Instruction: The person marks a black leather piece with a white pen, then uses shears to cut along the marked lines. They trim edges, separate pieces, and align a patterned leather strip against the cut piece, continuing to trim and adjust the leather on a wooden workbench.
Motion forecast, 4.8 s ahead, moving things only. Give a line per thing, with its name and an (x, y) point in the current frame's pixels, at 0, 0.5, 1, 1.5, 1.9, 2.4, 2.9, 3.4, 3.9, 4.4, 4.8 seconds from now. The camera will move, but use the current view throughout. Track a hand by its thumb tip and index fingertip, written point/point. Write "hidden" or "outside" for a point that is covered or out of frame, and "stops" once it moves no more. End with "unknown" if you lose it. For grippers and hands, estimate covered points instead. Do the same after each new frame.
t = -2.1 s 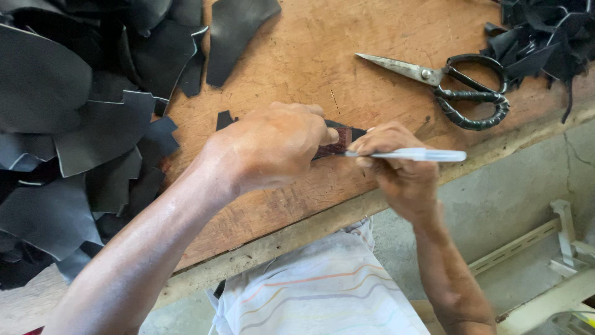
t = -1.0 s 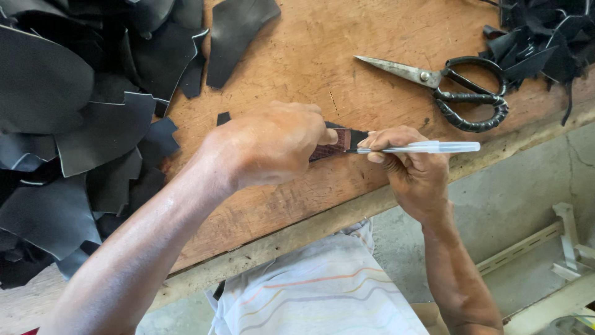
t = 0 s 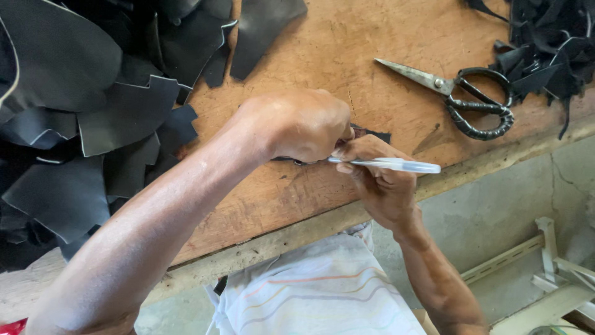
white pen: (383, 164) (386, 166) (382, 170) (341, 178) (332, 173) (347, 178) (385, 168) (388, 168) (328, 180) (323, 175) (366, 177)
brown crocodile-patterned leather strip: (321, 152) (314, 155) (316, 155) (365, 140) (371, 143) (369, 143) (319, 155) (317, 155) (372, 142) (373, 142) (319, 152)
left hand: (312, 144)/(327, 149) (327, 144)/(337, 150) (324, 145)/(339, 151) (325, 146)/(329, 151) (338, 145)/(346, 147) (338, 148)/(343, 154) (332, 151)/(337, 153) (333, 146)/(336, 150) (335, 141)/(340, 147) (340, 142)/(347, 145) (340, 143)/(348, 145)
right hand: (342, 164)/(345, 158) (343, 163)/(348, 156) (342, 167)/(344, 161) (310, 170)/(301, 160) (292, 162)/(291, 155) (313, 171)/(307, 163) (351, 165)/(348, 155) (354, 164)/(353, 157) (289, 170)/(294, 165) (284, 163)/(286, 161) (327, 165)/(324, 157)

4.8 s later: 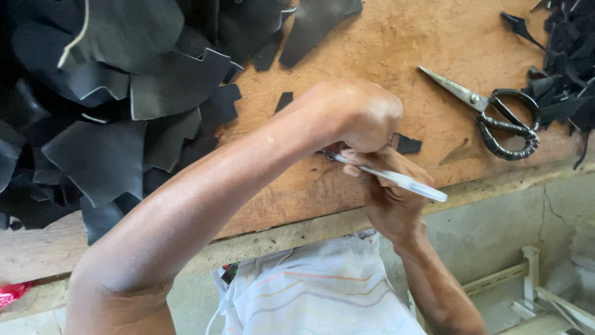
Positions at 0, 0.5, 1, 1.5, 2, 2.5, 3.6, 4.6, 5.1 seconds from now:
white pen: (389, 177) (442, 171) (389, 123) (364, 125) (409, 130) (560, 74) (402, 145) (402, 127) (401, 142)
brown crocodile-patterned leather strip: (337, 147) (367, 147) (325, 132) (332, 142) (373, 152) (402, 3) stops
left hand: (362, 141)/(368, 144) (355, 142)/(367, 149) (335, 155)/(367, 132) (315, 154)/(329, 117) (320, 159)/(336, 107) (315, 163)/(331, 142) (305, 183)/(339, 147) stops
right hand: (350, 160)/(349, 152) (380, 162)/(387, 154) (368, 154)/(385, 120) (354, 162)/(365, 122) (413, 180)/(423, 138) (539, 66)/(509, 70) (361, 152)/(367, 142) (358, 133)/(364, 128) (361, 145)/(367, 138)

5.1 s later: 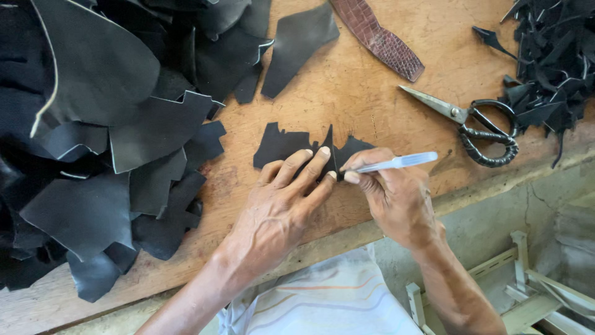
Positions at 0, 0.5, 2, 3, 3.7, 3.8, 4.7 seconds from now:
white pen: (389, 165) (389, 169) (412, 113) stops
black-handled shears: (466, 118) (466, 118) (466, 118) (466, 118) (452, 126) (460, 135) (387, 197)
tapered black leather piece: (353, 152) (353, 152) (353, 152) (353, 152) (346, 169) (349, 172) (328, 97)
notched black leather piece: (287, 147) (287, 147) (287, 147) (278, 148) (247, 142) stops
left hand: (303, 209)/(329, 173) (304, 207)/(329, 172) (299, 209)/(312, 174) (280, 167)/(280, 111) (313, 168)/(330, 152) (325, 175)/(343, 152) (346, 103)/(343, 73)
right hand: (350, 168)/(356, 161) (349, 170)/(354, 164) (416, 129)/(421, 126) (459, 149)/(482, 120) (463, 170)/(473, 142) (465, 179)/(469, 154) (366, 227)/(368, 213)

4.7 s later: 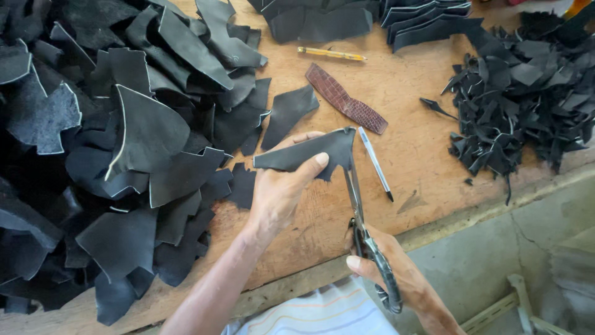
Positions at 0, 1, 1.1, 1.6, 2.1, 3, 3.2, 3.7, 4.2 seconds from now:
black-handled shears: (363, 233) (360, 232) (361, 232) (361, 230) (361, 229) (363, 223) (361, 224) (375, 220) (418, 201)
tapered black leather piece: (311, 154) (311, 159) (312, 158) (310, 158) (312, 159) (321, 170) (322, 172) (320, 159) (332, 187)
left hand: (325, 158)/(323, 136) (324, 164)/(322, 145) (327, 162)/(323, 145) (326, 161)/(326, 146) (328, 162)/(328, 146) (338, 178)/(339, 160) (339, 177)/(333, 163) (328, 175)/(331, 157) (320, 195)/(322, 173)
right hand: (349, 261)/(352, 250) (345, 257)/(355, 251) (347, 259)/(356, 250) (348, 251)/(358, 257) (352, 253)/(361, 260) (352, 247)/(357, 250) (347, 247)/(355, 256) (360, 252)/(362, 243) (390, 229)/(400, 215)

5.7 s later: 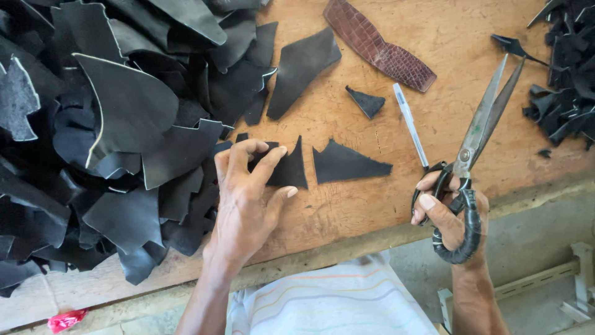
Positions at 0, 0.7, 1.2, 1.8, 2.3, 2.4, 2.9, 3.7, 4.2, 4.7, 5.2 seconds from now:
black-handled shears: (464, 167) (454, 187) (385, 232) (388, 221) (390, 218) (390, 218) (396, 221) (387, 222) (382, 220) stops
tapered black leather piece: (344, 164) (355, 163) (337, 130) (344, 149) (354, 159) (353, 159) (351, 158) (342, 134) stops
notched black leather piece: (279, 167) (257, 160) stops
left hand: (291, 194)/(285, 149) (339, 178)/(325, 154) (319, 140)/(327, 131) (331, 161)/(336, 150) (342, 170)/(347, 158) (341, 171)/(347, 157) (348, 170)/(349, 159) (349, 157)/(327, 117) (347, 153)/(339, 127) (347, 153)/(341, 127) (348, 153)/(342, 122)
right hand: (426, 198)/(422, 186) (413, 215)/(413, 203) (367, 262)/(378, 254) (367, 250)/(376, 242) (370, 253)/(375, 239) (371, 253)/(375, 239) (373, 241)/(381, 253) (367, 253)/(377, 244) (363, 252)/(378, 247) (366, 245)/(378, 251) (367, 245)/(379, 253)

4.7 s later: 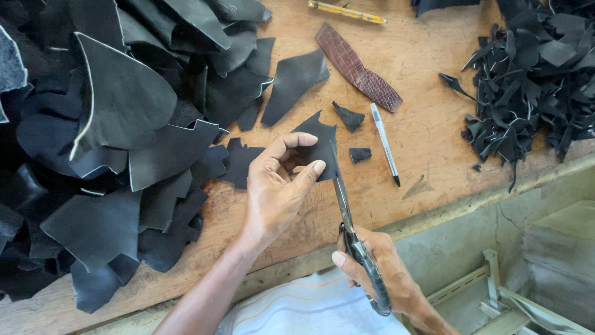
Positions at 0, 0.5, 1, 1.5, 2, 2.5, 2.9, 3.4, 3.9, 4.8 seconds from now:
black-handled shears: (350, 229) (349, 229) (348, 229) (350, 225) (348, 224) (348, 224) (352, 219) stops
tapered black leather piece: (317, 146) (318, 147) (318, 148) (328, 158) (328, 157) (326, 158) (333, 165) (334, 170) (332, 170) (332, 175)
left hand: (322, 166)/(316, 142) (322, 166)/(316, 137) (322, 167)/(318, 139) (331, 180)/(328, 147) (330, 177)/(326, 143) (329, 179)/(325, 142) (337, 187)/(332, 144) (338, 192)/(335, 151) (333, 190)/(332, 150) (336, 195)/(335, 155)
right hand: (335, 254)/(345, 260) (336, 255)/(346, 262) (335, 255)/(347, 265) (336, 248)/(344, 252) (336, 245)/(342, 254) (336, 246)/(345, 255) (337, 241)/(343, 243) (340, 237)/(346, 241) (341, 240)/(336, 231) (341, 237)/(341, 237)

